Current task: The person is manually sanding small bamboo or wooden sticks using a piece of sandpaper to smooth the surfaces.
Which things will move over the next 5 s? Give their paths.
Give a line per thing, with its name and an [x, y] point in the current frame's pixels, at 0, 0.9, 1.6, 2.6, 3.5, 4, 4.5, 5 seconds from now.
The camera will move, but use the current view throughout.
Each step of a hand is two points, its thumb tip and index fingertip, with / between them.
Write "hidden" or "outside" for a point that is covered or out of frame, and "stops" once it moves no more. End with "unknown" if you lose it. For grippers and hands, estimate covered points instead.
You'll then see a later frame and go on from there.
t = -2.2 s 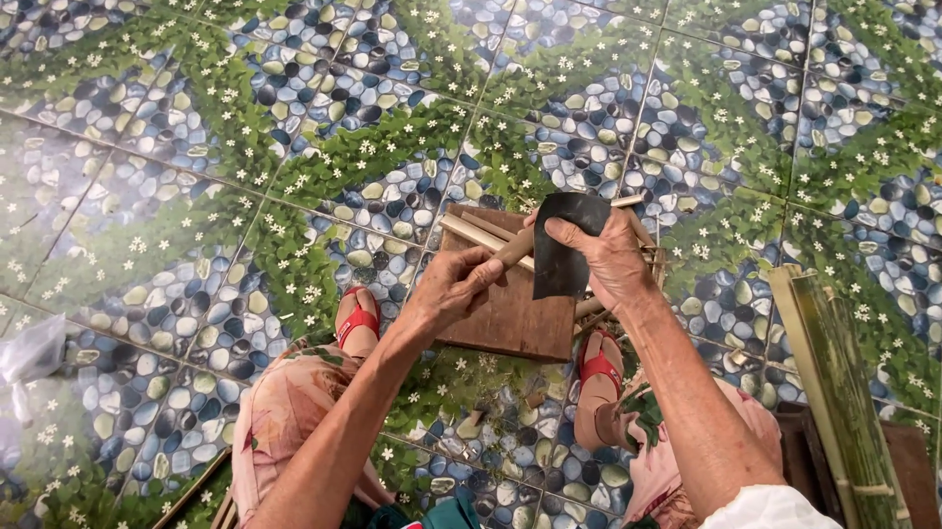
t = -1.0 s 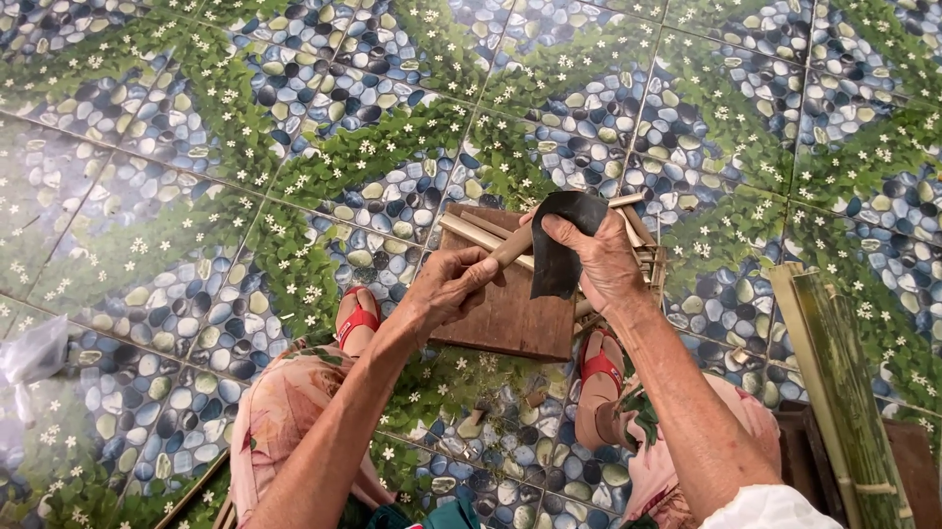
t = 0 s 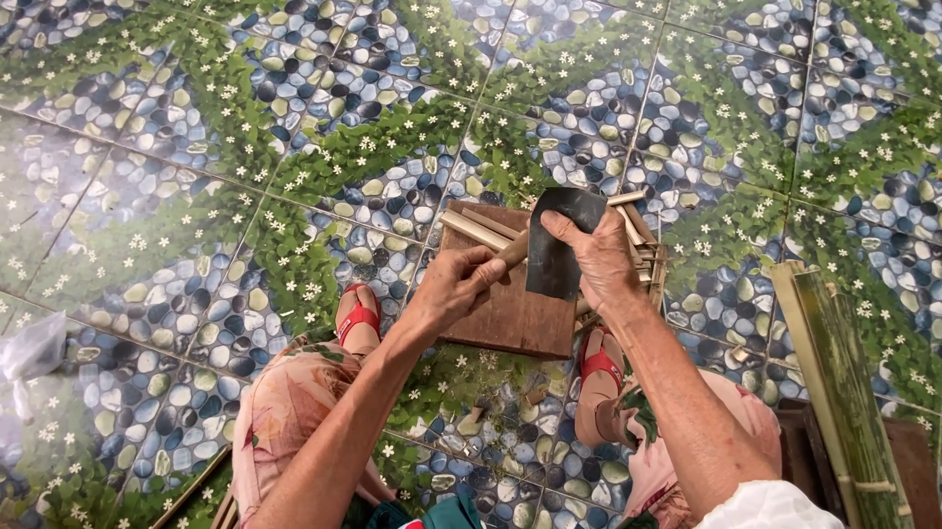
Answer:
black sandpaper sheet: [559, 241] [573, 232] [579, 233] [562, 241] [607, 227] [593, 234] [588, 232] [588, 225]
left hand: [503, 262]/[504, 283] [502, 256]/[502, 279] [501, 262]/[509, 279] [503, 265]/[505, 282] [489, 259]/[488, 292] [491, 256]/[490, 282] [495, 264]/[490, 286] [494, 260]/[494, 279]
right hand: [541, 214]/[551, 207] [558, 203]/[565, 191] [565, 208]/[579, 195] [542, 218]/[554, 206] [593, 197]/[570, 199] [581, 198]/[566, 199] [574, 201]/[574, 199] [573, 198]/[579, 197]

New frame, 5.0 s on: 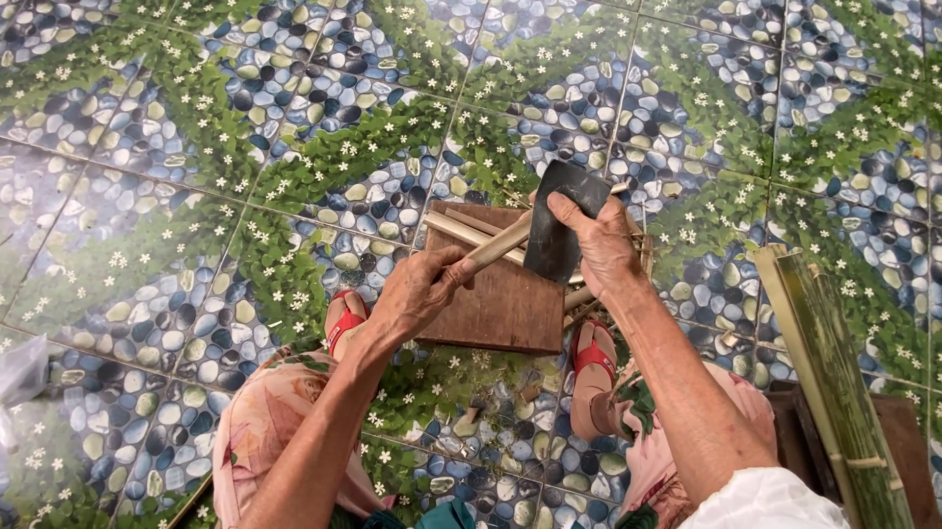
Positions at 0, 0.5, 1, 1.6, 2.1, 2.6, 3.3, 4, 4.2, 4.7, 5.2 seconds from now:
black sandpaper sheet: [562, 219] [566, 211] [562, 212] [560, 209] [535, 235] [535, 224] [589, 200] [534, 231] [523, 237] [578, 201] [559, 221]
flat bamboo stick: [471, 262] [477, 253] [473, 253] [485, 257] [495, 245] [495, 237] [491, 243] [457, 289] [452, 283] [459, 287] [452, 302]
left hand: [471, 259]/[472, 278] [475, 262]/[478, 249] [462, 259]/[470, 275] [473, 262]/[495, 254] [482, 264]/[494, 267] [471, 256]/[490, 257] [483, 262]/[498, 259] [479, 250]/[495, 250] [474, 242]/[490, 264] [484, 257]/[494, 275] [482, 250]/[494, 272]
right hand: [546, 193]/[552, 192] [558, 183]/[560, 176] [560, 197]/[567, 180] [555, 194]/[566, 178] [516, 215]/[535, 199] [522, 211]/[532, 204] [589, 180]/[591, 176] [518, 220]/[524, 206] [505, 227]/[510, 213] [573, 181]/[580, 177] [549, 204]/[553, 197]

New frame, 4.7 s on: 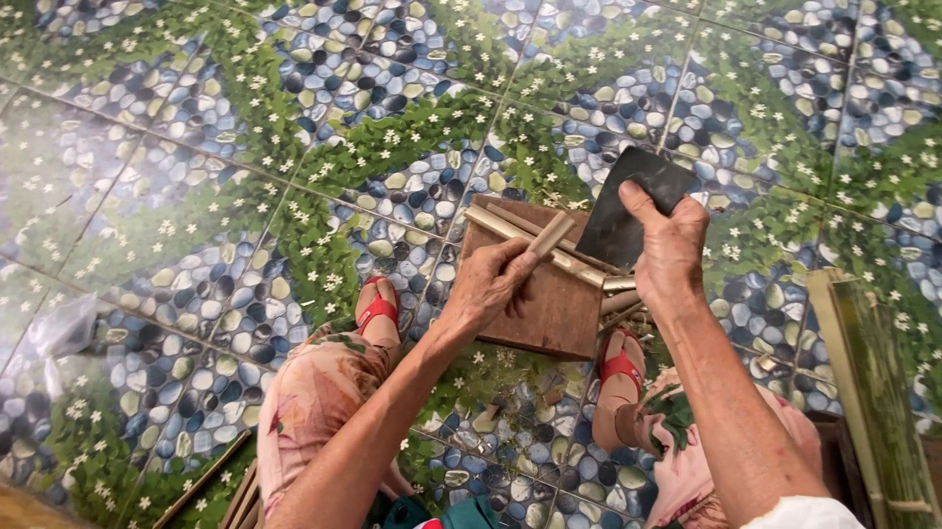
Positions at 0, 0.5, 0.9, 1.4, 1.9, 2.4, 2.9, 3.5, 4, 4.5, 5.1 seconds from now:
black sandpaper sheet: [631, 206] [608, 225] [517, 299] [608, 217] [609, 222] [603, 223] [564, 239] [527, 292] [518, 296] [579, 240] [599, 218]
flat bamboo stick: [503, 282] [496, 296] [481, 271] [630, 185] [622, 201] [609, 205] [555, 217] [508, 283] [503, 282] [502, 275] [504, 290]
left hand: [532, 254]/[540, 273] [531, 247]/[541, 269] [451, 190]/[479, 201] [550, 284]/[542, 255] [554, 280]/[541, 253] [522, 239]/[523, 230] [521, 226]/[514, 200] [484, 208]/[495, 206] [466, 193]/[498, 211] [514, 231]/[518, 228] [529, 261]/[543, 258]
right hand: [628, 185]/[635, 181] [600, 206]/[603, 200] [499, 298]/[501, 290] [608, 195]/[617, 194] [613, 194]/[621, 196] [609, 199]/[619, 195] [564, 213]/[566, 214] [504, 293]/[509, 281] [505, 293]/[503, 285] [568, 226]/[571, 213] [596, 197]/[596, 195]

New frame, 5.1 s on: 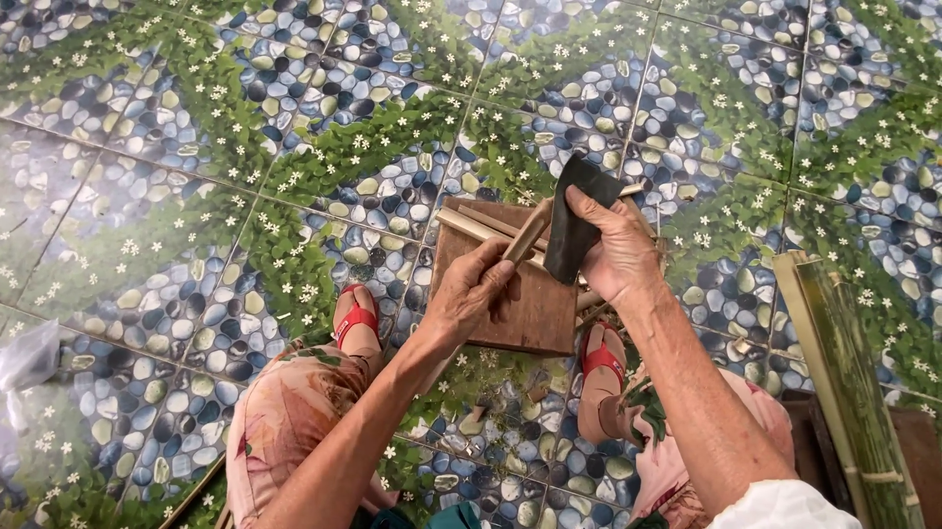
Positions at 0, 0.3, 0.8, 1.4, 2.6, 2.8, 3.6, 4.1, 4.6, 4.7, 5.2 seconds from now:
black sandpaper sheet: [578, 215] [568, 225] [576, 229] [578, 238] [577, 213] [556, 236] [630, 198] [645, 189] stops
flat bamboo stick: [486, 291] [484, 297] [482, 270] [485, 277] [486, 276] [477, 281] [501, 267] [512, 257] [508, 251] stops
left hand: [510, 261]/[524, 257] [508, 257]/[526, 255] [507, 256]/[507, 277] [504, 259]/[505, 288] [501, 250]/[512, 280] [496, 251]/[512, 260] [505, 269]/[505, 284] [512, 263]/[509, 272] [494, 260]/[495, 270] [491, 259]/[494, 269] [485, 259]/[494, 267]
right hand: [574, 193]/[574, 191] [547, 208]/[560, 196] [559, 217]/[558, 202] [564, 219]/[548, 222] [564, 193]/[557, 200] [543, 218]/[549, 212] [626, 174]/[637, 171] [653, 166]/[662, 168] [633, 169]/[639, 168] stops

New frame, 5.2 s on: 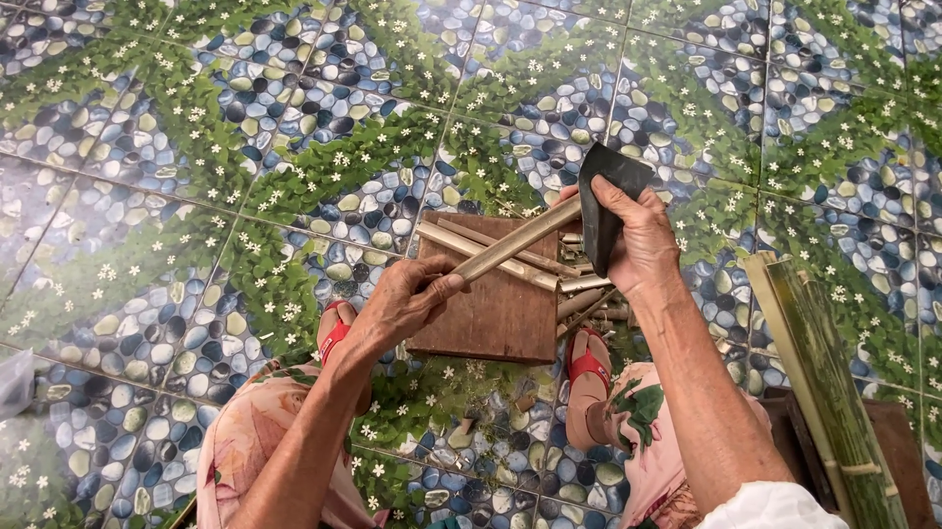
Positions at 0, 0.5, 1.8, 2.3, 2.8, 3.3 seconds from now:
black sandpaper sheet: [608, 201] [607, 203] [594, 212] [584, 211] [581, 211] [590, 206]
left hand: [456, 274]/[466, 281] [467, 273]/[467, 284] [452, 262]/[452, 261] [457, 265]/[461, 261] [481, 288]/[481, 276] [485, 285]/[480, 275]

